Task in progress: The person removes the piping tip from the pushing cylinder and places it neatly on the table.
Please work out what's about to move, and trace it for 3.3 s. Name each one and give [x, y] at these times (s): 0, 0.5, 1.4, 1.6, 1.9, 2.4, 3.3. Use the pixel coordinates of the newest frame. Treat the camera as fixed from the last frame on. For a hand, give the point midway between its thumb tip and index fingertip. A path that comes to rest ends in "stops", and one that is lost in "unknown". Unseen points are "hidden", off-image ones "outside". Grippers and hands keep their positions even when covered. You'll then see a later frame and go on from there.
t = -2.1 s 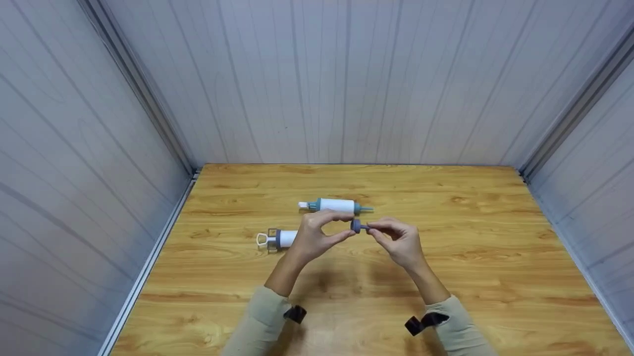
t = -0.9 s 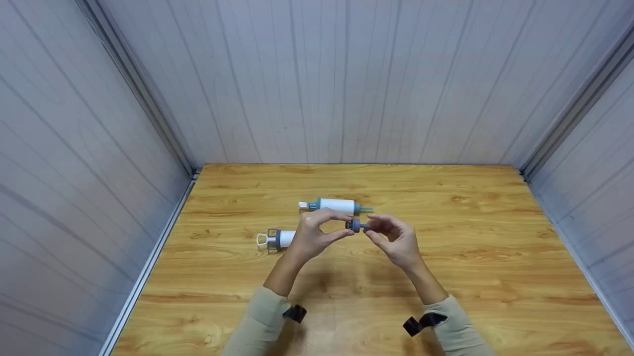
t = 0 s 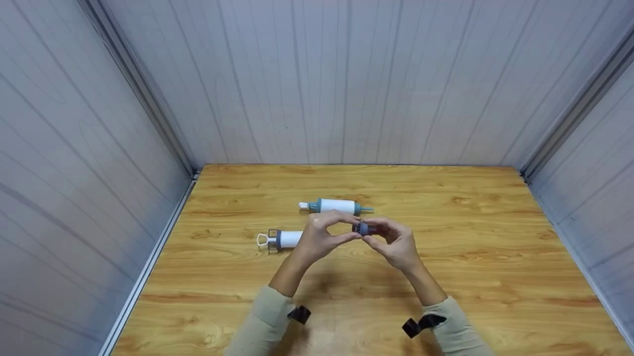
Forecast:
gray piping tip: [369, 228] [359, 229] [357, 230] [356, 230] [358, 228] [366, 223] [374, 213]
gray screw collar: [363, 228] [365, 227] [372, 229] [377, 228] [381, 228] [398, 222] [416, 214]
left hand: [357, 227] [353, 229] [349, 229] [347, 229] [349, 228] [357, 223] [365, 213]
right hand: [363, 229] [365, 227] [371, 229] [376, 228] [381, 228] [398, 223] [415, 216]

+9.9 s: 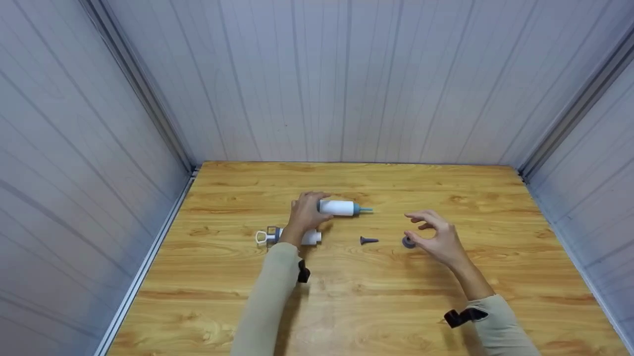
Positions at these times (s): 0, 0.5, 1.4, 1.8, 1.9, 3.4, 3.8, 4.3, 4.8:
white and teal piping cylinder: [332, 208] [332, 210] [332, 209] [330, 209] [329, 209] [329, 208] [333, 213] [339, 222] [345, 229]
teal collar with piping tip: [360, 210] [361, 212] [360, 211] [358, 211] [357, 210] [360, 209] [364, 213] [373, 224] [379, 231]
left hand: [329, 203] [324, 207] [323, 208] [321, 207] [320, 207] [319, 207] [322, 212] [328, 220] [335, 228]
right hand: [403, 223] [403, 220] [403, 218] [405, 215] [405, 215] [388, 215] [387, 218] [380, 226] [376, 231]

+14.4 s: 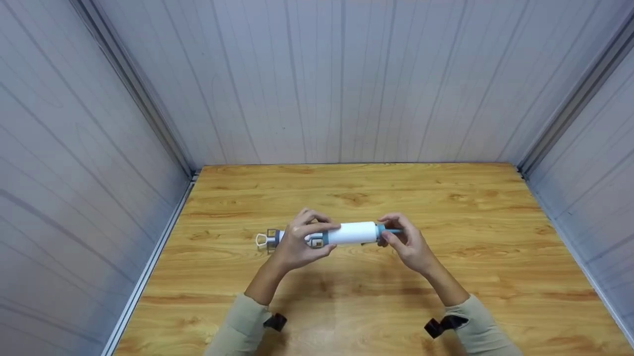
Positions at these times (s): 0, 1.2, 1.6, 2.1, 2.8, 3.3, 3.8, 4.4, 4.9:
white and teal piping cylinder: [347, 233] [342, 233] [327, 235] [311, 236] [300, 240] [295, 249] [295, 259] stops
left hand: [335, 235] [330, 234] [315, 236] [299, 236] [289, 241] [285, 251] [285, 258] [285, 261] [285, 263]

